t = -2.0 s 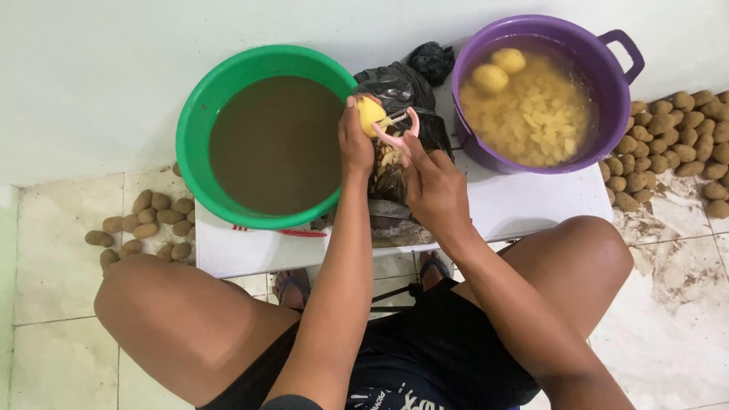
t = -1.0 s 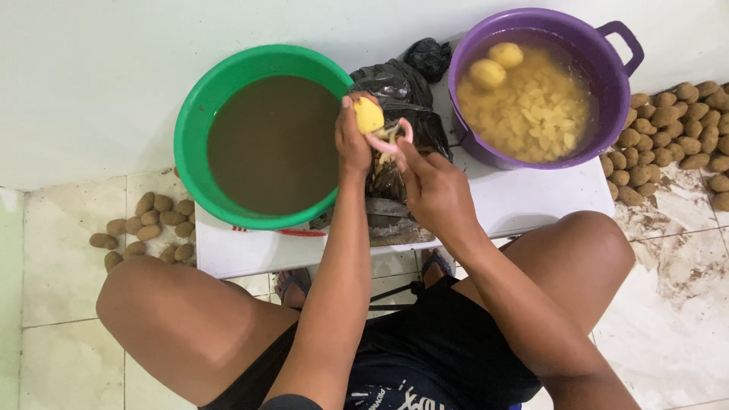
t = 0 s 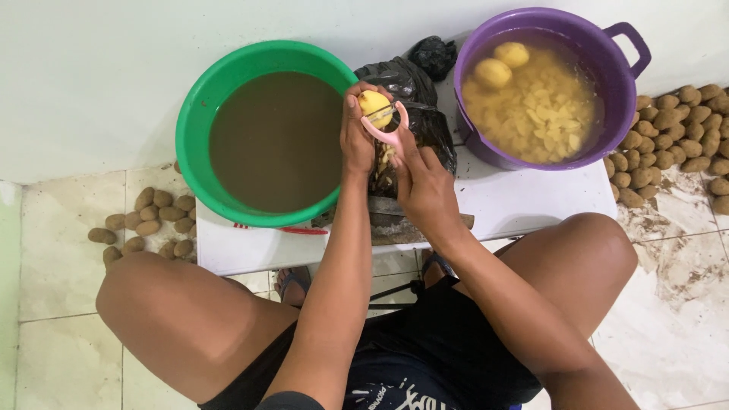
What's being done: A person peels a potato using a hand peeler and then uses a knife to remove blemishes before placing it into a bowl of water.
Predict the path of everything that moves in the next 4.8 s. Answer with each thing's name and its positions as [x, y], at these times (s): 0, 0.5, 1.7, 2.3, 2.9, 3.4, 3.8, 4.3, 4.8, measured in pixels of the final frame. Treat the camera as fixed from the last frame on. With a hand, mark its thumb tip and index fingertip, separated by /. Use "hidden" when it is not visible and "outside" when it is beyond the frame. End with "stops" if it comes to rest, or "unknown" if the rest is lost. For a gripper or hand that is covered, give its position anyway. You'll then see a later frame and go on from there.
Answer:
pink Y-shaped peeler: [392, 134] [386, 139] [409, 151] [434, 137] [430, 126] [423, 120] [420, 126] [404, 137] [404, 143]
left hand: [348, 96]/[375, 87] [345, 96]/[369, 91] [332, 92]/[374, 92] [405, 124]/[396, 108] [362, 95]/[380, 87] [389, 116]/[381, 96] [392, 117]/[384, 97] [368, 98]/[382, 108] [362, 96]/[380, 108]
right hand: [402, 159]/[403, 128] [396, 162]/[395, 131] [420, 165]/[414, 140] [441, 154]/[443, 126] [444, 142]/[440, 117] [425, 132]/[431, 106] [425, 141]/[431, 112] [412, 157]/[408, 131] [415, 160]/[408, 136]

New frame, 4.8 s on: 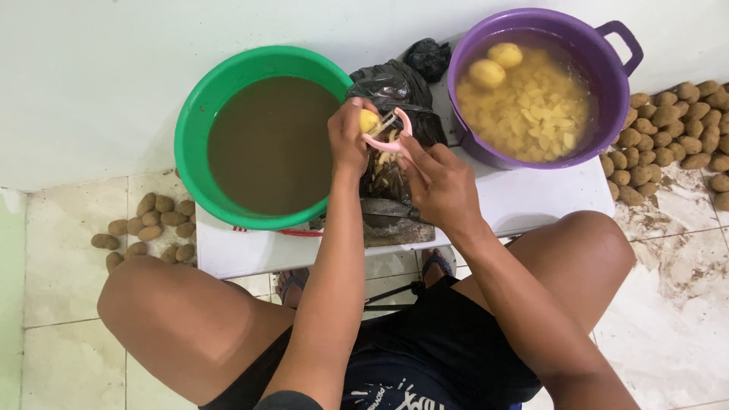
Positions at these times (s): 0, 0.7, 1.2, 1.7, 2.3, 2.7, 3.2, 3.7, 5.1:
peeled yellow potato: [368, 121] [376, 125] [369, 127] [381, 122] [376, 118] [378, 122] [367, 122] [352, 118] [362, 122]
pink Y-shaped peeler: [398, 143] [399, 139] [415, 137] [429, 138] [428, 141] [430, 126] [395, 136] [393, 146] [401, 135]
left hand: [356, 98]/[374, 110] [364, 101]/[382, 112] [371, 106]/[378, 112] [408, 125]/[390, 111] [406, 116]/[381, 106] [364, 99]/[380, 107] [351, 97]/[370, 106] [334, 97]/[354, 102] [351, 102]/[367, 106]
right hand: [408, 160]/[401, 137] [410, 157]/[402, 131] [429, 154]/[418, 130] [441, 151]/[424, 134] [441, 155]/[423, 136] [441, 141]/[432, 118] [404, 156]/[397, 129] [404, 164]/[397, 140] [408, 154]/[405, 131]

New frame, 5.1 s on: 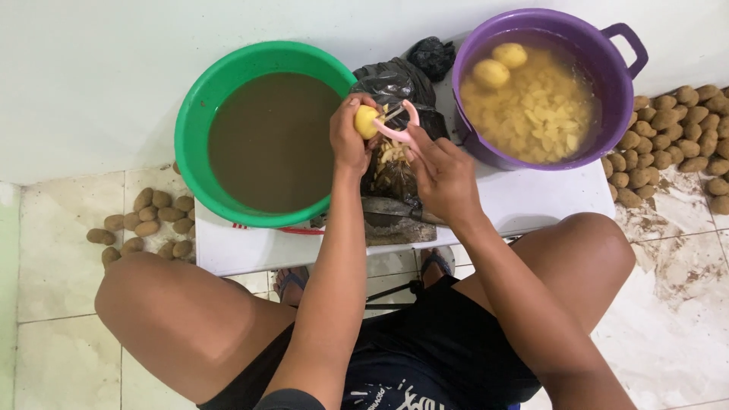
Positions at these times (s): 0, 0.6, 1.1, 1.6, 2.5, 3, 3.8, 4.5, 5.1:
peeled yellow potato: [366, 121] [365, 118] [365, 112] [380, 112] [391, 108] [393, 107] [379, 113] stops
pink Y-shaped peeler: [406, 134] [398, 139] [416, 143] [429, 133] [446, 116] [444, 119] [427, 126] [400, 136] [396, 139]
left hand: [355, 99]/[370, 104] [349, 96]/[367, 101] [385, 105]/[370, 97] [400, 115]/[382, 92] [404, 116]/[390, 89] [410, 118]/[391, 85] [363, 93]/[385, 93] [369, 93]/[390, 105] [356, 94]/[378, 105]
right hand: [412, 153]/[410, 130] [403, 157]/[402, 132] [423, 160]/[422, 129] [438, 149]/[435, 119] [455, 134]/[443, 131] [448, 133]/[457, 106] [433, 142]/[440, 115] [408, 157]/[409, 126] [401, 162]/[401, 131]

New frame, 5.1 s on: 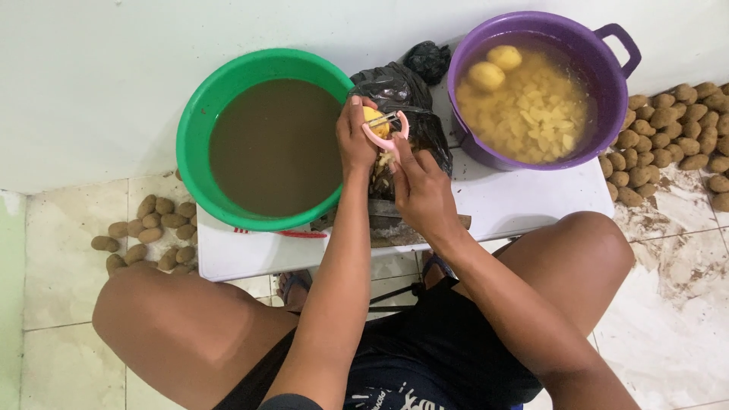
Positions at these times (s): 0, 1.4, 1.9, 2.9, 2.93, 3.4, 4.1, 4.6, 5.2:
peeled yellow potato: [375, 122] [373, 120] [369, 119] [358, 115] [359, 113] [366, 118] stops
pink Y-shaped peeler: [393, 142] [393, 143] [390, 143] [393, 146] [395, 144] [400, 138] [424, 148] [394, 136] [386, 140]
left hand: [354, 99]/[375, 110] [363, 100]/[377, 110] [354, 101]/[372, 108] [340, 102]/[358, 104] [340, 101]/[358, 104] [356, 95]/[369, 108] [367, 98]/[379, 115] [352, 102]/[378, 110] [353, 101]/[378, 109]
right hand: [399, 165]/[398, 134] [400, 163]/[397, 135] [398, 165]/[396, 136] [400, 165]/[399, 142] [402, 165]/[401, 141] [410, 157]/[408, 130] [439, 167]/[428, 145] [410, 156]/[399, 133] [398, 160]/[391, 135]

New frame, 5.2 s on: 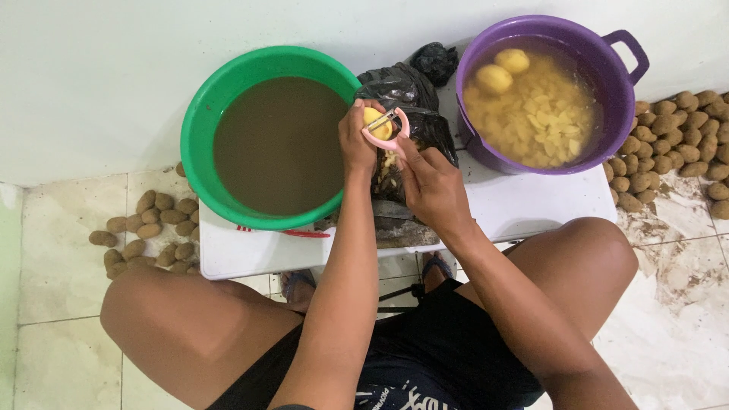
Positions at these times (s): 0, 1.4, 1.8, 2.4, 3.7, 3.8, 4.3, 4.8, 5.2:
pink Y-shaped peeler: [394, 141] [386, 158] [414, 144] [426, 131] [386, 146] [386, 149] [393, 140] stops
left hand: [361, 101]/[386, 110] [344, 100]/[365, 103] [349, 102]/[361, 100] [384, 129]/[379, 100] [347, 101]/[370, 112] [347, 100]/[369, 111] [363, 98]/[383, 110] [353, 98]/[375, 109] [349, 100]/[372, 109]
right hand: [406, 161]/[400, 137] [395, 177]/[389, 158] [425, 162]/[423, 134] [435, 147]/[435, 121] [393, 170]/[395, 140] [393, 170]/[396, 139] [401, 163]/[404, 132] [392, 166]/[395, 135] [403, 163]/[402, 133]

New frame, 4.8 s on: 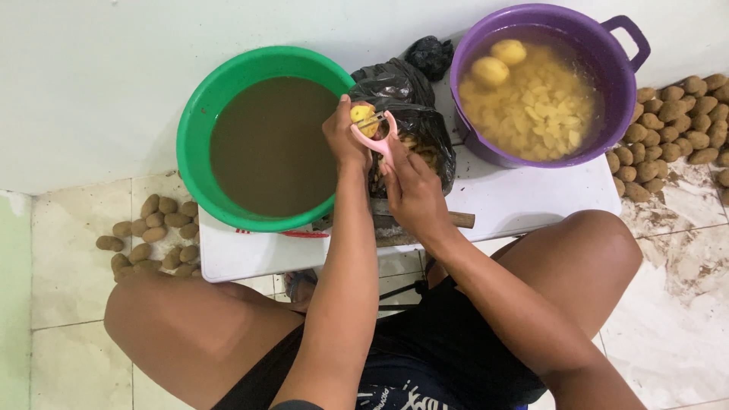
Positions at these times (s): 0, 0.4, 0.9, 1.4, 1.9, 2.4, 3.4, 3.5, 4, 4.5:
left hand: [346, 97]/[369, 107] [341, 99]/[366, 107] [343, 100]/[365, 105] [350, 92]/[371, 104] [351, 95]/[371, 103] [347, 98]/[366, 107] [345, 105]/[364, 121] stops
right hand: [386, 166]/[387, 134] [398, 161]/[395, 131] [395, 161]/[395, 130] [391, 158]/[389, 127] [400, 156]/[398, 125] [392, 159]/[389, 129] [392, 159]/[388, 129] [388, 160]/[384, 130] [393, 159]/[388, 129] [386, 162]/[382, 134]

